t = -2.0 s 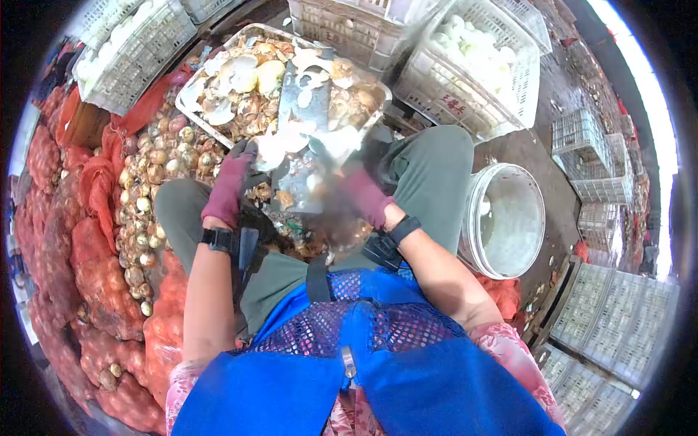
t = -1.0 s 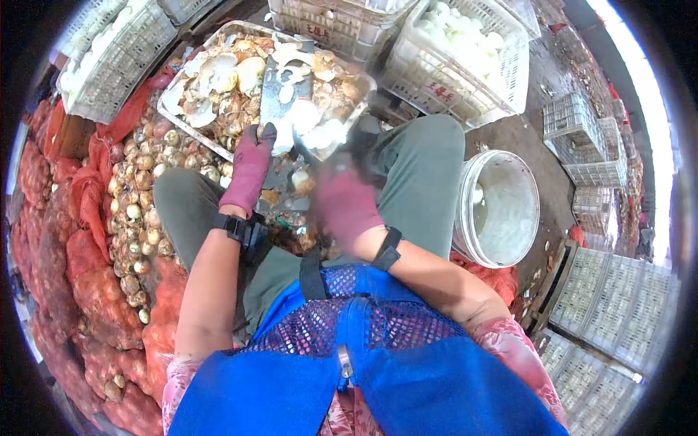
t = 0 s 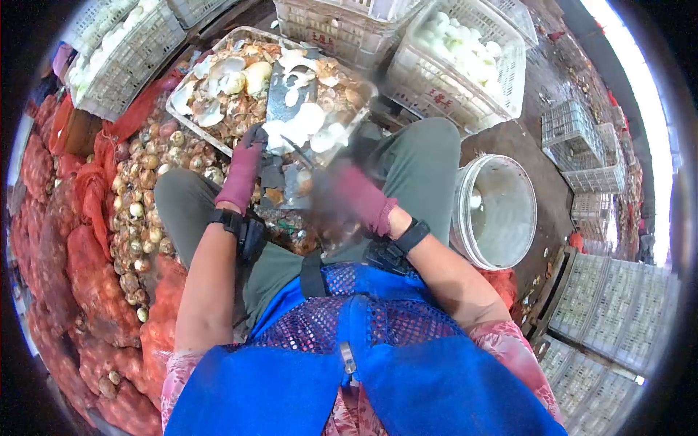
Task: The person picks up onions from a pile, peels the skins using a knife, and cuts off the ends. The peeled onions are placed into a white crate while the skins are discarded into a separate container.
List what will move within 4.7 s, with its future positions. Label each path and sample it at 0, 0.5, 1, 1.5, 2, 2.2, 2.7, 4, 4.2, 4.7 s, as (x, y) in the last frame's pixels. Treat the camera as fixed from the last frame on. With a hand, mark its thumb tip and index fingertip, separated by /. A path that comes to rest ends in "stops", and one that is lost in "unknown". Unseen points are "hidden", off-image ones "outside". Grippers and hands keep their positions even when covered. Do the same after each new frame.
knife with wooden handle: (305, 159) (311, 158) (490, 60) (496, 113) (401, 98) (383, 84) (363, 103) (308, 176) (309, 181) (283, 169)
white onion peel: hidden hidden (281, 136) (264, 114) (254, 95) stops
left hand: (261, 136)/(260, 124) (258, 136)/(257, 126) (262, 142)/(255, 128) (253, 124)/(249, 112) (130, 138)/(126, 125) (142, 216)/(138, 213) (187, 221)/(179, 215) (288, 175)/(265, 151) (287, 177)/(267, 160) (282, 174)/(263, 165)
right hand: (324, 192)/(321, 183) (328, 175)/(313, 183) (478, 84)/(489, 85) (486, 131)/(492, 131) (394, 135)/(402, 113) (382, 135)/(391, 119) (365, 140)/(370, 122) (321, 202)/(319, 176) (315, 204)/(321, 179) (314, 202)/(320, 189)

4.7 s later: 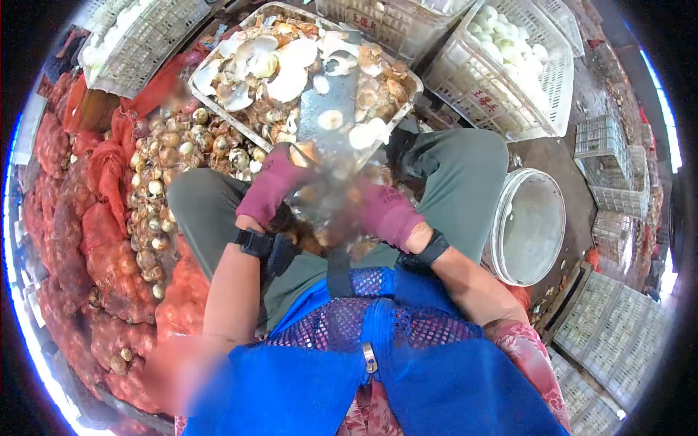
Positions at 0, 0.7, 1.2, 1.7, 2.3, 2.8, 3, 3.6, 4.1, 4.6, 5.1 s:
knife with wooden handle: (318, 167) (339, 169) (352, 172) (353, 183) (333, 184) (336, 182) (333, 181) (345, 173) (349, 175) (339, 172) (340, 174)
yellow-brown onion: (303, 155) (304, 157) (312, 153) (313, 171) (315, 174) (316, 176) (315, 175) (302, 156) (310, 157) (304, 150) (301, 144)
left hand: (317, 172)/(296, 158) (318, 175)/(303, 153) (306, 171)/(302, 131) (317, 180)/(296, 147) (329, 191)/(296, 159) (324, 190)/(299, 163) (323, 190)/(297, 163) (325, 175)/(299, 148) (313, 159)/(288, 140) (296, 133)/(289, 135) (287, 133)/(297, 134)
right hand: (350, 206)/(357, 191) (349, 196)/(355, 185) (353, 201)/(361, 188) (358, 215)/(357, 203) (356, 217)/(367, 198) (361, 216)/(371, 201) (359, 217)/(368, 202) (362, 199)/(365, 180) (365, 210)/(350, 193) (356, 212)/(348, 201) (358, 211)/(354, 191)

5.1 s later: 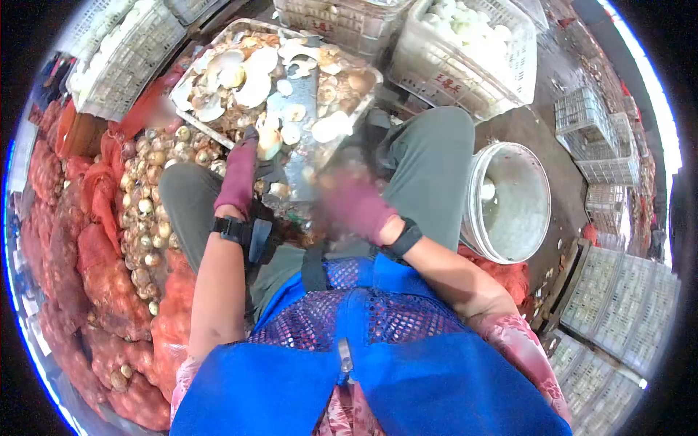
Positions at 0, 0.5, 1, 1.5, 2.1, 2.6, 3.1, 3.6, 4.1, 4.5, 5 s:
knife with wooden handle: (306, 167) (300, 167) (296, 166) (297, 155) (318, 158) (303, 154) (296, 152) (299, 153) (295, 160) (288, 160) (307, 152)
yellow-brown onion: (267, 143) (269, 143) (267, 142) (267, 137) (256, 152) (268, 136) (267, 136) (256, 140) stops
left hand: (253, 133)/(264, 134) (261, 128)/(257, 136) (253, 126)/(253, 137) (268, 123)/(250, 133) (239, 148)/(246, 144) (255, 133)/(256, 126) (255, 134)/(252, 128) (245, 148)/(255, 136) (244, 143)/(256, 135) stops
right hand: (328, 201)/(322, 182) (316, 205)/(326, 187) (312, 202)/(324, 187) (317, 186)/(319, 167) (332, 188)/(331, 170) (327, 191)/(330, 161) (332, 184)/(320, 154) (330, 184)/(324, 154) (322, 193)/(318, 161) (316, 191)/(308, 161) (335, 187)/(335, 174)

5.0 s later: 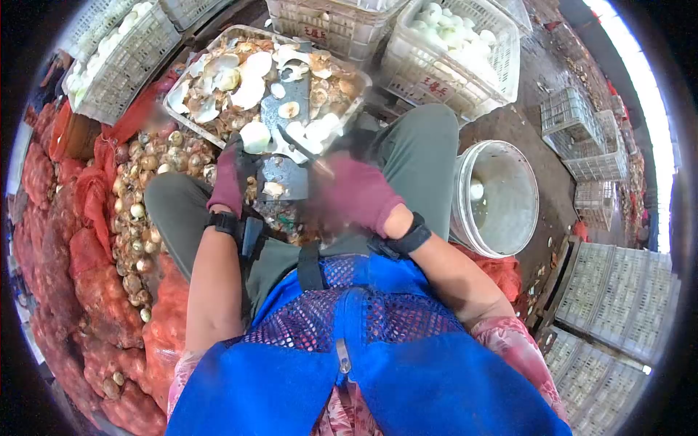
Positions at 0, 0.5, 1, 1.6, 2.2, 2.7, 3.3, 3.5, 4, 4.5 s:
knife with wooden handle: (301, 149) (300, 152) (291, 157) (312, 135) (303, 67) (309, 75) (323, 71) (320, 69) (318, 76) (324, 71)
yellow-brown onion: (255, 137) (264, 138) (260, 137) (252, 116) (245, 54) (241, 61) (247, 45) (245, 47) (243, 59) (272, 58)
left hand: (238, 140)/(250, 134) (248, 138)/(249, 127) (239, 133)/(240, 133) (243, 121)/(240, 101) (212, 69)/(236, 66) (230, 80)/(235, 64) (230, 68)/(247, 62) (222, 68)/(240, 65) (216, 71)/(222, 73) (175, 67)/(190, 52)
right hand: (328, 183)/(328, 171) (325, 179)/(314, 169) (316, 188)/(304, 180) (329, 160)/(332, 156) (316, 93)/(318, 98) (324, 100)/(332, 81) (332, 95)/(333, 93) (329, 92)/(329, 91) (332, 102)/(339, 83) (337, 97)/(340, 90)

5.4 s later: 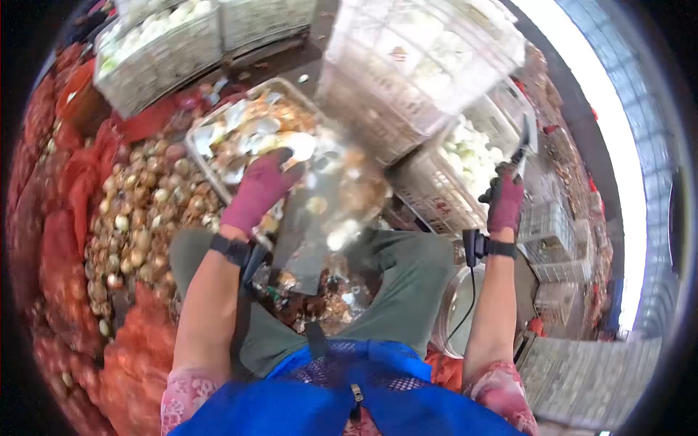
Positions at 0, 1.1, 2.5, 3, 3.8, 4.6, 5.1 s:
knife with wooden handle: (522, 147) (332, 204) (349, 237) (343, 259) (350, 264) (334, 261) (334, 253)
large brown onion: hidden hidden (259, 177) (287, 213) (288, 218) (284, 210) (284, 209)
brown and white onion peel: (294, 147) (291, 162) stops
left hand: (300, 169)/(289, 155) (146, 239)/(134, 233) (221, 155)/(268, 151) (277, 177)/(302, 180) (278, 180)/(298, 185) (271, 182)/(292, 179) (264, 178)/(293, 175)
right hand: (502, 168)/(498, 171) (328, 239)/(329, 236) (357, 285)/(360, 263) (351, 297)/(353, 276) (360, 298)/(366, 268) (340, 297)/(335, 277) (340, 278)/(336, 266)

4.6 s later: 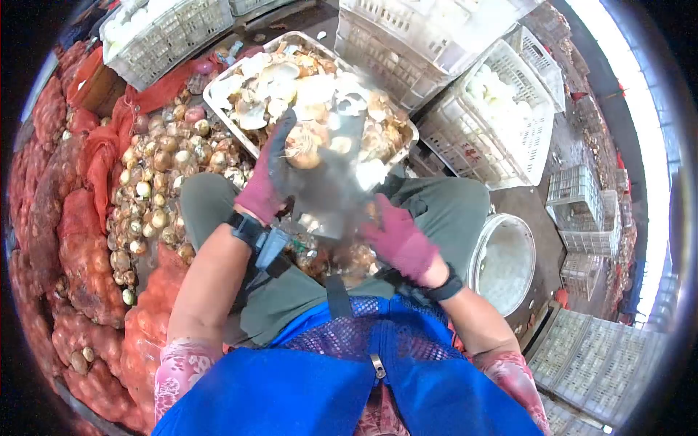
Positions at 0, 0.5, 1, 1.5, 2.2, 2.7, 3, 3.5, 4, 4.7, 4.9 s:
knife with wooden handle: (358, 196) (358, 188) (316, 178) (362, 150) (364, 151) (336, 183) (328, 182) (327, 180) (328, 178) (343, 189) (348, 194)
large brown onion: (304, 145) (305, 144) (294, 125) (320, 152) (317, 165) (319, 172) (319, 171) (320, 169) (320, 170) (316, 172) (311, 170)
left hand: (289, 116)/(312, 114) (282, 113)/(313, 110) (295, 117)/(292, 106) (318, 137)/(316, 126) (323, 182)/(302, 145) (325, 192)/(312, 162) (328, 192)/(307, 158) (330, 190)/(307, 162) (324, 190)/(306, 164) (320, 192)/(301, 165) (322, 184)/(297, 157)
right hand: (364, 235)/(360, 214) (364, 214)/(361, 203) (324, 227)/(325, 198) (358, 170)/(351, 168) (367, 182)/(369, 173) (360, 216)/(363, 205) (361, 221)/(357, 213) (365, 218)/(364, 210) (361, 213)/(361, 208) (357, 219)/(363, 213) (358, 225)/(364, 212)

